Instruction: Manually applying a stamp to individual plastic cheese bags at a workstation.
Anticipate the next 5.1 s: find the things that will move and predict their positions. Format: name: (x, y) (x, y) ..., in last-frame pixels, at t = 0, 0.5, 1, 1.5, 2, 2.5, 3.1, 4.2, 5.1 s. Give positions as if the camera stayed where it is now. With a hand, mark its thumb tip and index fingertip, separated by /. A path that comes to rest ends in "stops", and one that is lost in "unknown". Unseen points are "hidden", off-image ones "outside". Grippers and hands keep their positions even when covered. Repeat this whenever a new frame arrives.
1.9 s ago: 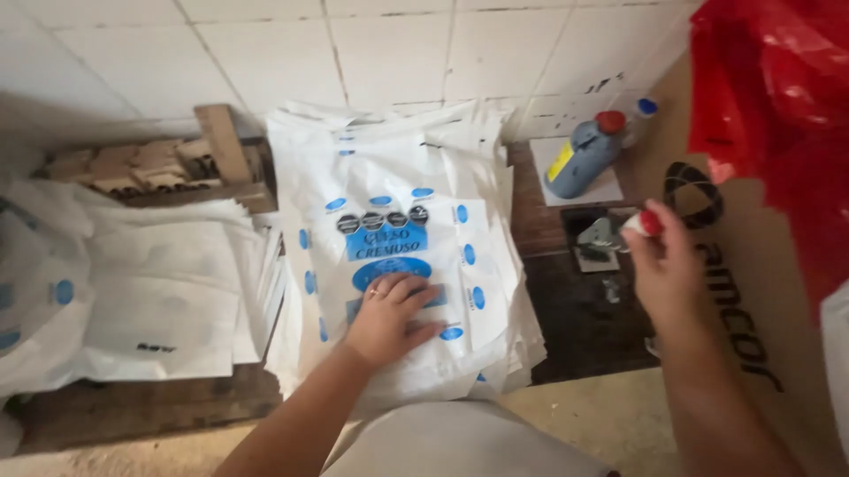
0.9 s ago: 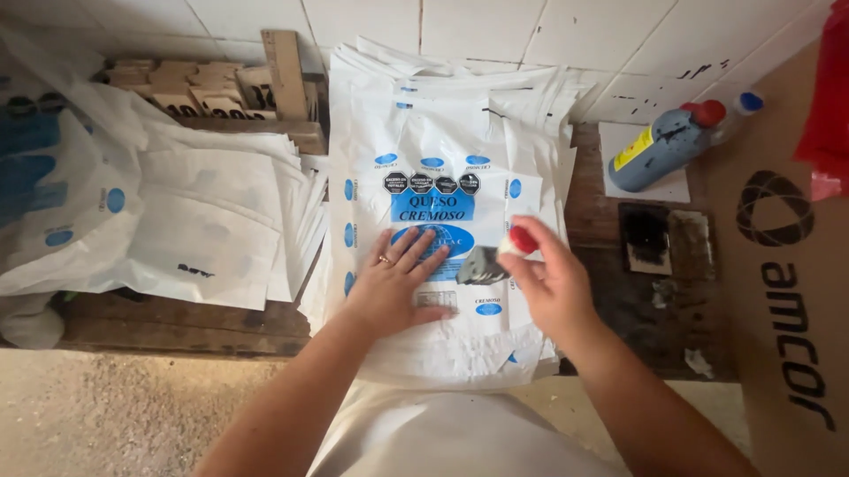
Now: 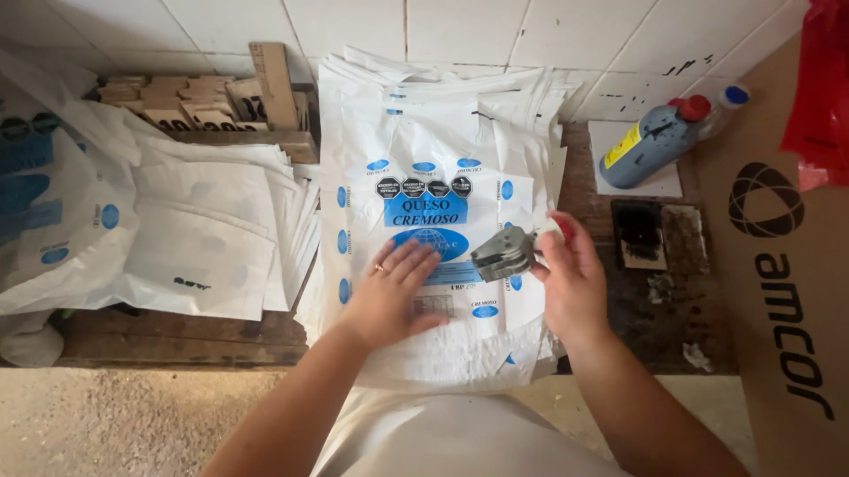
date stamp with red and white handle: (520, 248) (531, 242) (526, 265) (511, 232) (607, 254) (628, 261) (494, 239) (482, 251) (661, 203)
white and blue plastic cheese bag: (427, 249) (427, 252) (438, 224) (446, 218) (449, 217) (452, 216) (452, 156) hidden hidden
white and blue plastic cheese bag: hidden hidden hidden hidden hidden hidden (438, 250) (443, 177) hidden
white and blue plastic cheese bag: hidden hidden hidden hidden hidden hidden hidden (433, 264) (444, 250)
left hand: (450, 323)/(439, 255) (427, 326)/(429, 320) (387, 264)/(385, 253) (450, 317)/(456, 282) (441, 310)/(442, 294) (440, 287)/(442, 291) (437, 82)/(465, 59) (407, 183)/(411, 168) (397, 266)/(402, 275)
right hand: (549, 235)/(553, 215) (567, 226)/(560, 215) (531, 274)/(550, 237) (509, 237)/(523, 200) (641, 256)/(656, 223) (659, 265)/(672, 231) (486, 252)/(493, 218) (473, 261)/(479, 228) (663, 203)/(687, 178)

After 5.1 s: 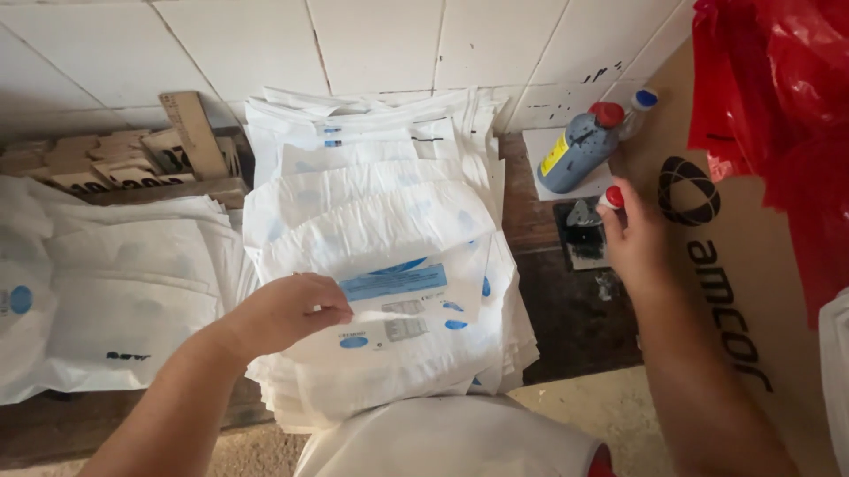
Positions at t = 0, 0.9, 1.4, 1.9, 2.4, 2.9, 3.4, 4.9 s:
date stamp with red and white handle: (594, 209) (438, 295) (539, 287) (452, 294) (532, 256) (452, 305) (563, 213) (455, 311)
white and blue plastic cheese bag: (391, 285) (373, 213) (373, 213) hidden hidden hidden hidden hidden
white and blue plastic cheese bag: hidden (389, 296) (390, 296) (380, 231) (376, 222) hidden hidden hidden
white and blue plastic cheese bag: hidden hidden hidden (394, 313) (398, 302) (386, 222) (377, 219) hidden
white and blue plastic cheese bag: hidden hidden hidden hidden hidden (396, 309) (403, 304) (378, 220)
left hand: (342, 312)/(350, 318) (322, 369)/(342, 331) (333, 333)/(339, 322) (254, 186)/(228, 180) (350, 346)/(354, 338) (270, 214)/(255, 203) (337, 386)/(350, 345) (330, 394)/(355, 345)
right hand: (597, 209)/(614, 183) (435, 306)/(437, 273) (553, 294)/(570, 250) (445, 305)/(450, 273) (549, 253)/(566, 212) (449, 316)/(454, 286) (578, 217)/(598, 181) (451, 323)/(453, 289)

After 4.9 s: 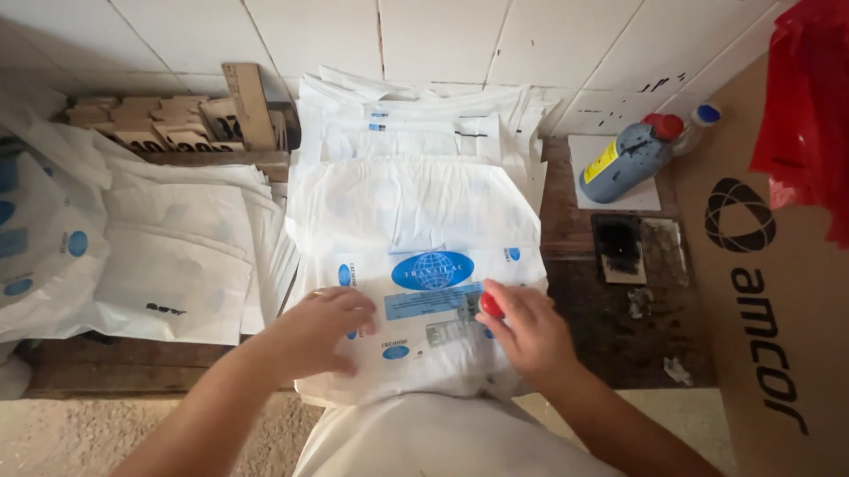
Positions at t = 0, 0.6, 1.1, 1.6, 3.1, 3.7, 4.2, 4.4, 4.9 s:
date stamp with red and white handle: (483, 306) (609, 306) (505, 325) (548, 282) (618, 315) (620, 347) (607, 327) (572, 332) (527, 318)
white and blue plastic cheese bag: (427, 297) (427, 294) (424, 212) (418, 207) hidden hidden hidden hidden hidden
white and blue plastic cheese bag: hidden hidden (427, 309) (427, 306) (421, 219) (421, 219) hidden hidden hidden
white and blue plastic cheese bag: hidden hidden hidden hidden (434, 326) (417, 291) (427, 221) stops
left hand: (350, 370)/(379, 326) (359, 314)/(362, 310) (313, 202)/(311, 196) (368, 355)/(375, 335) (346, 382)/(358, 377) (349, 275)/(331, 288) (469, 401)/(489, 356) (488, 422)/(518, 374) (464, 381)/(474, 325)
right hand: (477, 317)/(484, 284) (633, 316)/(658, 278) (509, 341)/(517, 309) (570, 282)/(587, 244) (646, 324)/(663, 291) (650, 356)/(656, 319) (656, 329)/(652, 298) (614, 321)/(592, 301) (563, 306)/(556, 285)

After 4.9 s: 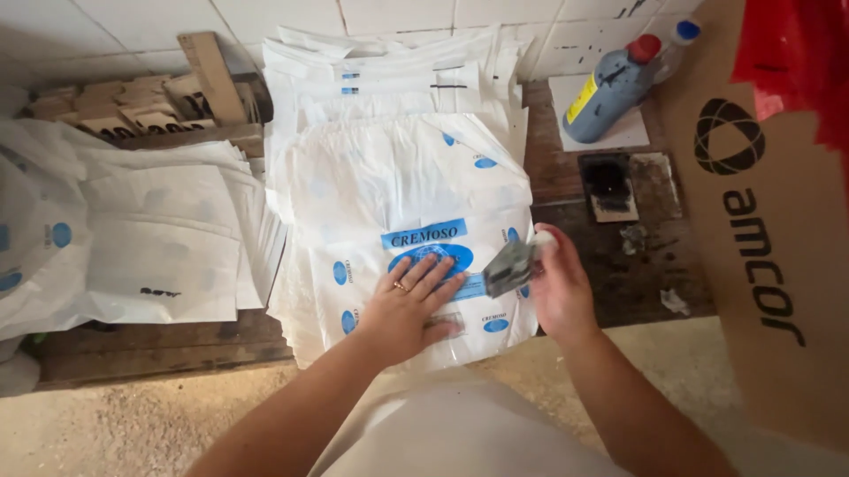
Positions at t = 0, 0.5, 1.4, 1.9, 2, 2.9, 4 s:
date stamp with red and white handle: (517, 262) (468, 300) (632, 151) (604, 184) (536, 221) (498, 172) (445, 212)
white and blue plastic cheese bag: (427, 276) (427, 276) (433, 272) (391, 162) (396, 163) hidden hidden
white and blue plastic cheese bag: hidden hidden hidden (412, 249) (412, 249) (405, 231) (386, 157)
left hand: (460, 331)/(464, 275) (453, 333)/(449, 267) (342, 315)/(357, 296) (359, 214)/(344, 185) (393, 273)/(399, 258) (384, 262)/(382, 249) (359, 153)/(354, 136)
right hand: (551, 246)/(543, 226) (463, 315)/(464, 281) (642, 155)/(657, 122) (626, 187)/(653, 150) (554, 230)/(568, 186) (514, 175)/(528, 135) (445, 222)/(448, 189)

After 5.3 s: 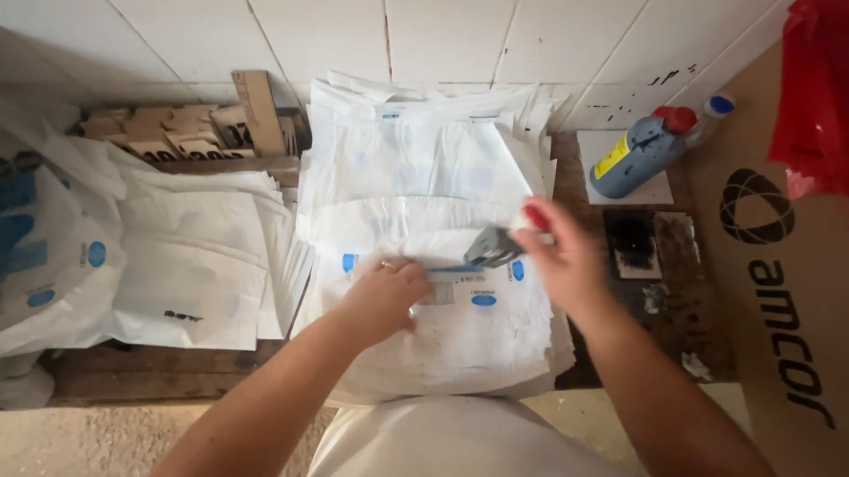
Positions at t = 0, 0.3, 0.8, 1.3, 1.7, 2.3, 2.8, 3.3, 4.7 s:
date stamp with red and white handle: (508, 236) (565, 256) (477, 267) (553, 271) (476, 274) (677, 213) (655, 214) (522, 271) (545, 307)
white and blue plastic cheese bag: (435, 284) (436, 281) (431, 230) hidden hidden hidden hidden hidden hidden
white and blue plastic cheese bag: hidden hidden (430, 285) (427, 278) (434, 232) (434, 230) hidden hidden hidden
white and blue plastic cheese bag: hidden hidden hidden hidden (435, 305) (442, 282) (445, 264) (444, 218) hidden
white and blue plastic cheese bag: hidden hidden hidden hidden hidden hidden (454, 304) (454, 304) (442, 240)
left hand: (410, 328)/(426, 294) (424, 303)/(419, 295) (449, 320)/(457, 311) (417, 291)/(419, 291) (464, 265)/(465, 252) (414, 310)/(397, 305) (427, 287)/(429, 287) (405, 198)/(406, 193) (371, 250)/(377, 245)
right hand: (519, 239)/(532, 203) (589, 251)/(603, 215) (469, 278)/(475, 247) (576, 273)/(587, 234) (473, 285)/(480, 253) (690, 213)/(714, 184) (661, 222)/(681, 191) (524, 279)/(537, 239) (566, 318)/(578, 273)

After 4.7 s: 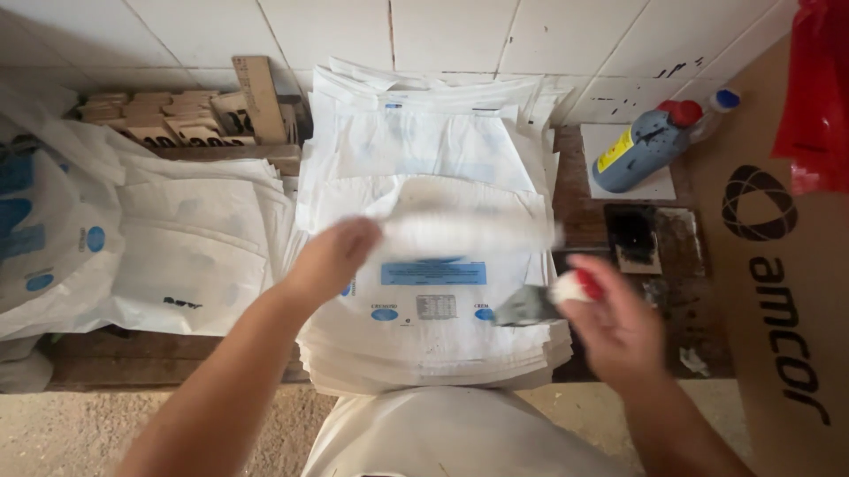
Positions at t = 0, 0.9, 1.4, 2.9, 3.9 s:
date stamp with red and white handle: (547, 299) (536, 283) (482, 269) (667, 211) (498, 289)
white and blue plastic cheese bag: (444, 232) (446, 210) hidden hidden hidden
white and blue plastic cheese bag: (431, 299) (428, 255) (433, 220) hidden hidden
white and blue plastic cheese bag: hidden (430, 307) (430, 307) (436, 296) (435, 221)
left hand: (373, 241)/(379, 236) (382, 254)/(388, 257) (366, 334)/(386, 305) (360, 312)/(368, 315) (361, 329)/(384, 292)
right hand: (568, 311)/(580, 266) (555, 287)/(569, 243) (486, 271)/(490, 237) (678, 214)/(695, 181) (495, 303)/(507, 263)

